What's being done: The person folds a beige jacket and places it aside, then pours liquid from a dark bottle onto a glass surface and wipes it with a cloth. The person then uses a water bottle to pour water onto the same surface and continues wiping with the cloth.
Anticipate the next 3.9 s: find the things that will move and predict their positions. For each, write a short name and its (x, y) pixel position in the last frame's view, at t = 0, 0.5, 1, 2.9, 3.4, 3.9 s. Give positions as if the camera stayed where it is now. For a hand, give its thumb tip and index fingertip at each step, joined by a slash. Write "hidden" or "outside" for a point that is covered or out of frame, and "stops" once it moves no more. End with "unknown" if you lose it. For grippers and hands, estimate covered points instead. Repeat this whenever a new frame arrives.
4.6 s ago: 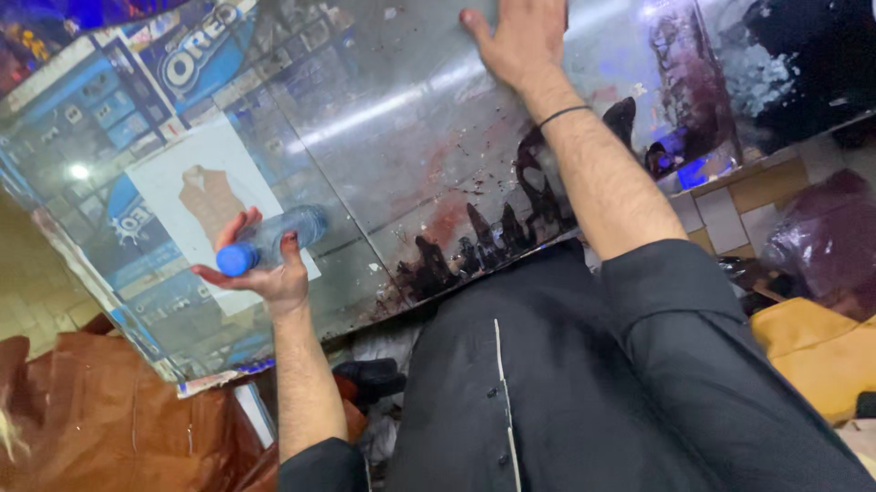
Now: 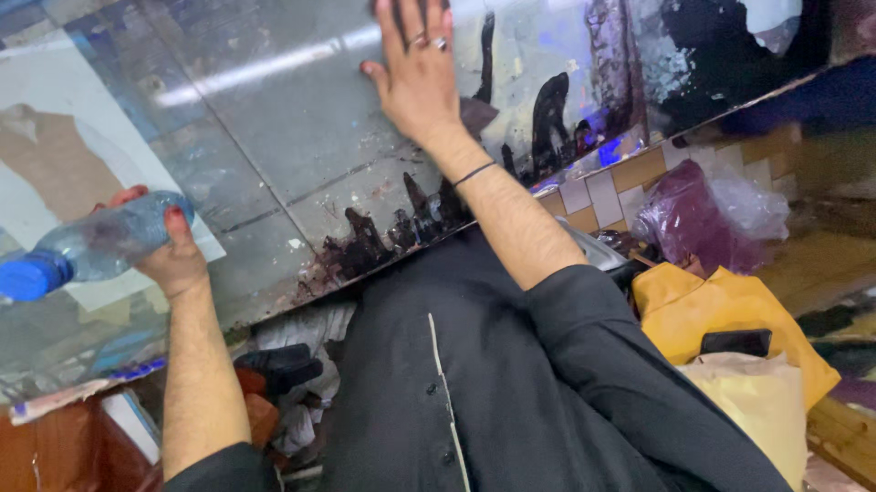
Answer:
clear plastic water bottle with blue cap: (107, 242) (125, 231) (132, 241) hidden (35, 361) outside
small dark wiping cloth: (472, 113) (472, 83) (462, 77) (514, 132) hidden hidden
left hand: (178, 214)/(105, 208) (190, 209)/(146, 198) (199, 221)/(157, 211) unknown
right hand: (368, 76)/(374, 25) outside (468, 96)/(467, 63) (507, 125)/(500, 85) (170, 351)/(126, 353) unknown

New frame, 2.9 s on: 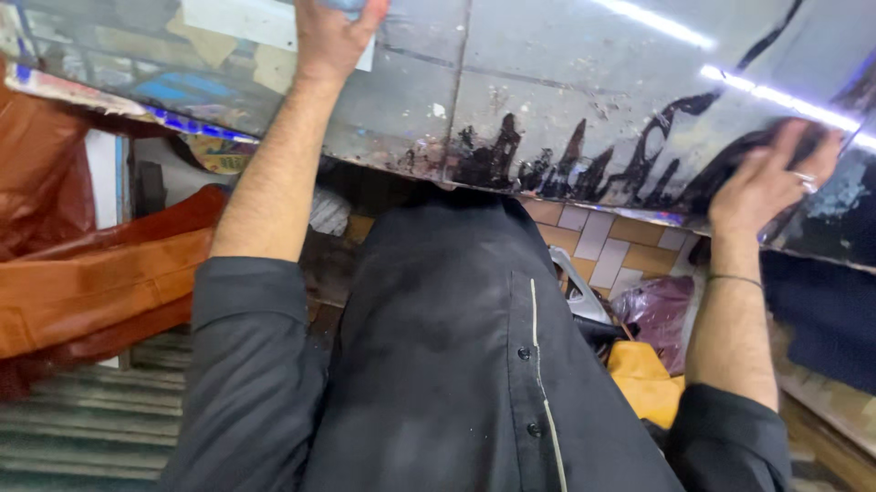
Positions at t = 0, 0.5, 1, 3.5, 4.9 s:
clear plastic water bottle with blue cap: hidden outside (52, 188) (219, 63) (245, 73)
right hand: (746, 143)/(777, 108) (311, 104)/(271, 69) unknown

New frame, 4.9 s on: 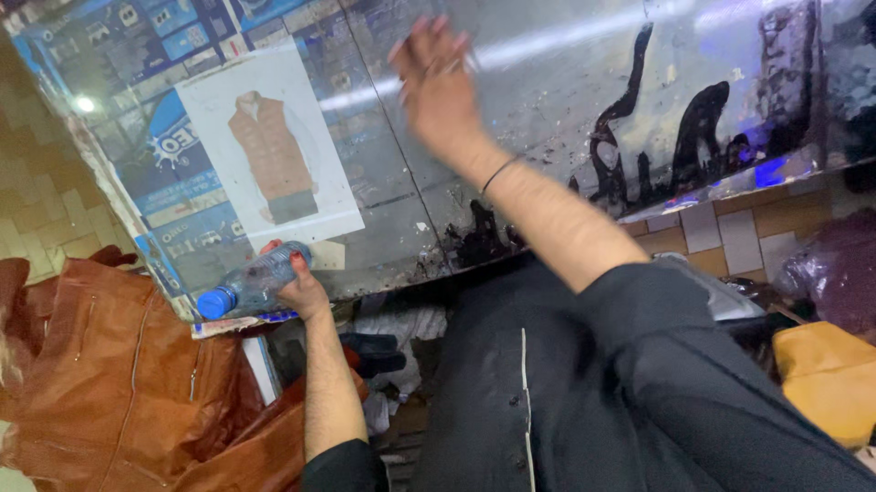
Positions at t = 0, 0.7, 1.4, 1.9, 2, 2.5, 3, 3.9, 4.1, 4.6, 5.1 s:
clear plastic water bottle with blue cap: (256, 280) (249, 285) (258, 293) (256, 297) (253, 293) (261, 301) (244, 285) (293, 254) (305, 246) (302, 252) (297, 245)
small dark wiping cloth: hidden (643, 53) (767, 46) hidden hidden hidden hidden outside hidden hidden hidden
left hand: (298, 256)/(270, 248) (294, 259)/(271, 249) (302, 262)/(276, 253) (305, 272)/(272, 258) (302, 267)/(272, 257) (310, 273)/(277, 259) (300, 264)/(270, 251) unknown
right hand: (421, 93)/(415, 59) (592, 77)/(608, 41) (775, 38)/outside (592, 224)/(578, 197) (708, 146)/(715, 110) (445, 264)/(413, 256) (603, 157)/(610, 113) outside outside unknown

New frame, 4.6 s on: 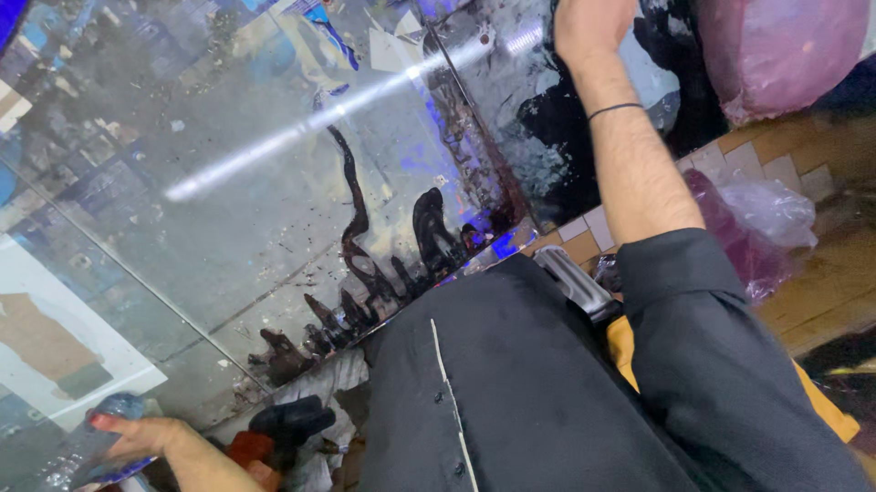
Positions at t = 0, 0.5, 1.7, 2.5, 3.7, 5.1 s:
clear plastic water bottle with blue cap: (85, 444) (79, 438) (285, 321) (295, 308) (368, 275) (436, 243)
small dark wiping cloth: hidden hidden (492, 14) (476, 49) hidden hidden
left hand: (71, 411)/(41, 465) (68, 408)/(46, 459) (334, 288)/(276, 281) (344, 280)/(285, 271) (404, 266)/(354, 245) (427, 288)/(402, 239)

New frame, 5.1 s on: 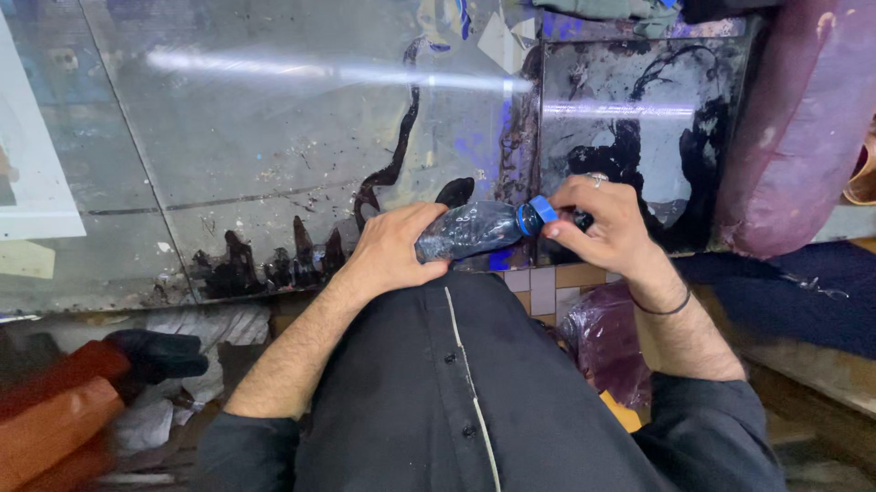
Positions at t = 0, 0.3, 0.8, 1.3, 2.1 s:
clear plastic water bottle with blue cap: (479, 230) (482, 236) (490, 238) (506, 247) (499, 227)
left hand: (442, 266)/(445, 212) (445, 268)/(447, 213) (448, 267)/(451, 210) (463, 276)/(468, 223) (479, 260)/(474, 205)
right hand: (542, 232)/(554, 211) (548, 242)/(549, 206) (544, 241)/(550, 198) (546, 241)/(576, 227) (623, 195)/(622, 148)

